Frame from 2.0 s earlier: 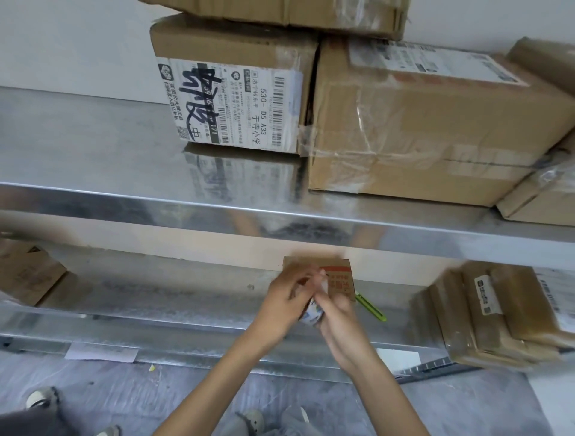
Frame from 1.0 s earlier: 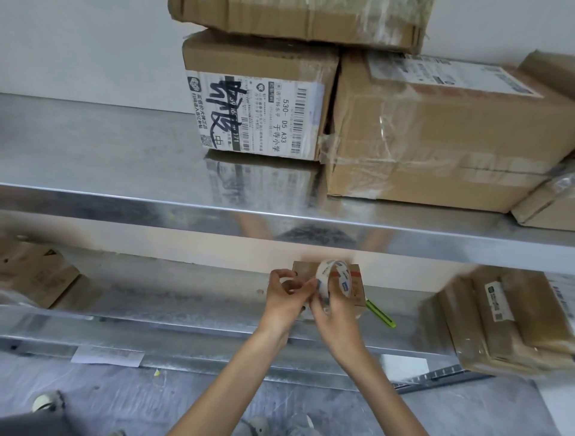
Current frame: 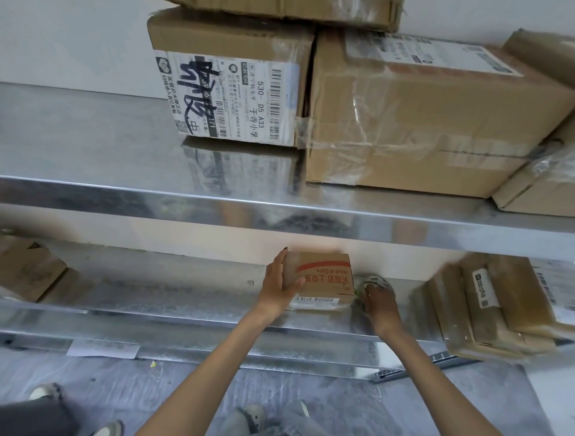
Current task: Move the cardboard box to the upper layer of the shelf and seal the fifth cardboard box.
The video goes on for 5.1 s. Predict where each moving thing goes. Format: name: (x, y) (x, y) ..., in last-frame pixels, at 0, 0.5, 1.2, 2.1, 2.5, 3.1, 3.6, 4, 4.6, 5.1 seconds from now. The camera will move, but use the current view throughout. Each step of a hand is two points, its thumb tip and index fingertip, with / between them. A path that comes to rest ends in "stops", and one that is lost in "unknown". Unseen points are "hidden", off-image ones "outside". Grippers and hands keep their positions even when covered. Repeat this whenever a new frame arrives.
cardboard box with red print: (319, 280) (321, 277) (312, 281) (314, 301) (306, 302) (306, 291) (305, 291) (313, 302) (303, 303) (304, 270)
left hand: (306, 278)/(286, 249) (308, 301)/(288, 253) (299, 306)/(275, 252) (306, 328)/(277, 276) (303, 337)/(279, 269) (290, 317)/(275, 273) (295, 324)/(269, 259) (300, 339)/(280, 275) (291, 308)/(269, 277) (259, 249)/(270, 259)
right hand: (364, 301)/(363, 300) (292, 313)/(297, 290) (281, 314)/(281, 251) (283, 329)/(286, 277) (304, 347)/(302, 275) (294, 335)/(286, 298) (285, 310)/(280, 254) (293, 389)/(291, 311) (323, 281)/(344, 265) (345, 278)/(345, 265)

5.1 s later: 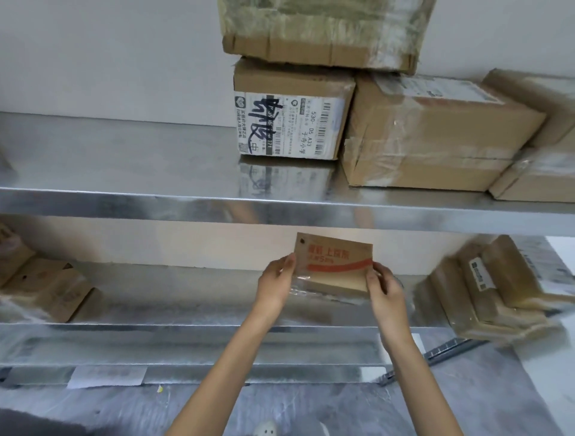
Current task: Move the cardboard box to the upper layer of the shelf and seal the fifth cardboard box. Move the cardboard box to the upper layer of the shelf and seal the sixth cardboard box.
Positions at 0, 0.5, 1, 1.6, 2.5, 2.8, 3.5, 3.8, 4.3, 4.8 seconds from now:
cardboard box with red print: (332, 267) (403, 276) outside outside (513, 23) stops
small cardboard box with white label: (526, 271) (526, 271) (526, 271) (526, 271) (526, 271) (526, 271) (526, 271) (526, 271) (519, 270) (505, 269)
left hand: (291, 252)/(297, 261) (371, 270)/(366, 274) outside outside (526, 25)/outside outside outside outside outside (563, 302)/outside
right hand: (370, 270)/(367, 260) (483, 293)/(474, 271) outside outside outside outside outside outside outside outside

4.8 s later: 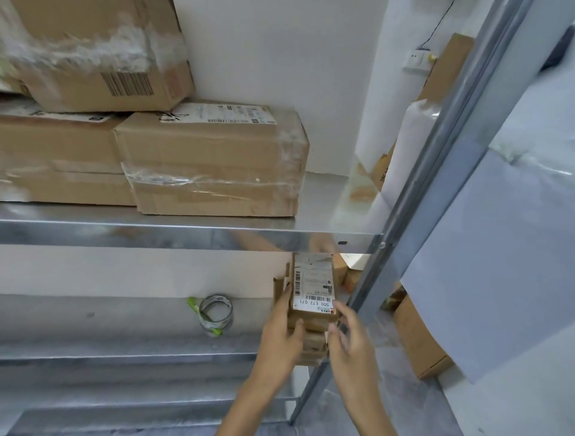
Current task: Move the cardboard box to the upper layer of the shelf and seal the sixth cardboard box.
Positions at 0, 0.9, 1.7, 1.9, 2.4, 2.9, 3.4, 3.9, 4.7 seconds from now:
small cardboard box with white label: (314, 289) (228, 303) (87, 331) (88, 328) (89, 323) (82, 323) (72, 323) (63, 322) (32, 316)
left hand: (302, 319)/(306, 278) (206, 332)/(200, 318) (78, 345)/(53, 332) (88, 345)/(65, 309) (84, 301)/(91, 311) (85, 299)/(97, 310) (81, 304)/(96, 312) (82, 298)/(93, 306) (68, 324)/(85, 305)
right hand: (329, 326)/(330, 300) (241, 358)/(246, 330) (116, 321)/(121, 317) (108, 313)/(115, 309) (133, 305)/(128, 312) (135, 302)/(135, 314) (136, 303)/(136, 315) (137, 301)/(144, 307) (127, 333)/(138, 305)

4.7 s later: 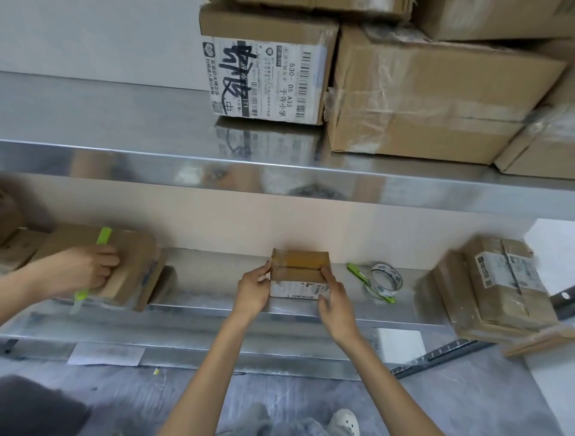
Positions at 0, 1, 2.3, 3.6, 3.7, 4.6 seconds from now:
roll of clear tape: (384, 280) (384, 280) (361, 257) (320, 260) (316, 259) (310, 293)
small cardboard box with white label: (299, 273) (304, 285) (319, 273) stops
left hand: (264, 281)/(270, 263) (267, 290)/(274, 285) (329, 258)/(328, 239) (315, 218)/(314, 221) (314, 218)/(312, 220) (306, 221)/(305, 222)
right hand: (320, 294)/(323, 267) (332, 292)/(334, 292) (359, 268)/(358, 270) (321, 251)/(314, 267) (310, 261)/(303, 274) (305, 278)/(294, 299)

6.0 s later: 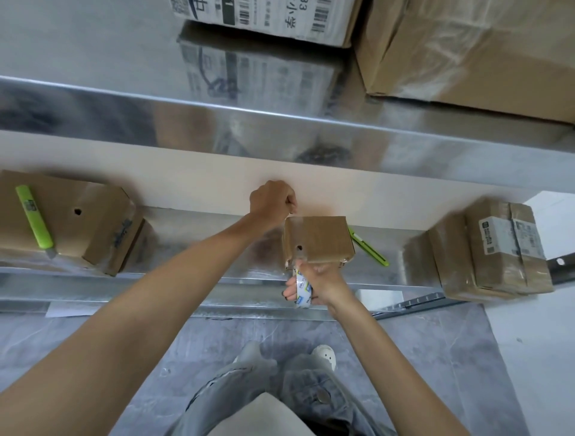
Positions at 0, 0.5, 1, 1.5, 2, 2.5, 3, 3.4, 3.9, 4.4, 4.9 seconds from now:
roll of clear tape: (303, 286) (305, 285) (311, 294) (308, 295) (308, 293) (303, 284) (312, 276) (300, 269) (294, 261) (296, 260) (301, 281)
small cardboard box with white label: (318, 241) (318, 241) (322, 244) (320, 247) (317, 250) (315, 256) (316, 263) (317, 261) (315, 248) (309, 240) (307, 244)
left hand: (285, 208)/(293, 211) (295, 219)/(296, 218) (279, 220)/(289, 229) (312, 257)/(294, 229) (300, 222)/(287, 222) (320, 263)/(296, 209) (316, 246)/(298, 230) (304, 229)/(299, 236) (297, 217)/(283, 231) (294, 213)/(276, 226) (294, 210)/(276, 229)
right hand: (295, 258)/(287, 285) (297, 259)/(293, 280) (300, 267)/(297, 289) (298, 266)/(295, 288) (297, 266)/(294, 288) (295, 279)/(292, 292) (323, 278)/(307, 292) (305, 267)/(290, 282) (297, 244)/(282, 260) (295, 238)/(284, 258) (298, 254)/(289, 273)

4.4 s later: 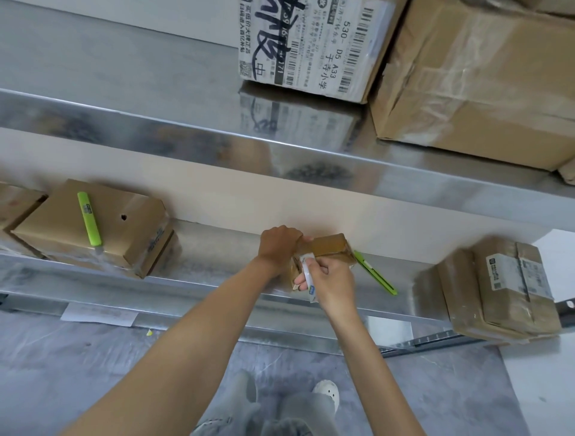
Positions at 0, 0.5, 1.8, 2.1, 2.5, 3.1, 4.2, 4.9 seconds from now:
roll of clear tape: (309, 276) (312, 297) (311, 303) (310, 303) (309, 303) (310, 306) (310, 287) (303, 314)
small cardboard box with white label: (323, 257) (321, 260) (321, 260) (321, 259) (322, 260) (323, 260) (330, 272) (326, 266)
left hand: (310, 236)/(291, 246) (310, 233)/(292, 249) (316, 272)/(304, 247) (308, 257)/(303, 244) (303, 253)/(305, 250) (319, 278)/(303, 234) (318, 254)/(319, 247) (315, 245)/(317, 247)
right hand: (309, 256)/(298, 273) (311, 271)/(302, 287) (307, 279)/(307, 299) (306, 282)/(305, 299) (307, 280)/(304, 300) (308, 282)/(304, 300) (310, 284)/(295, 311) (306, 292)/(290, 324)

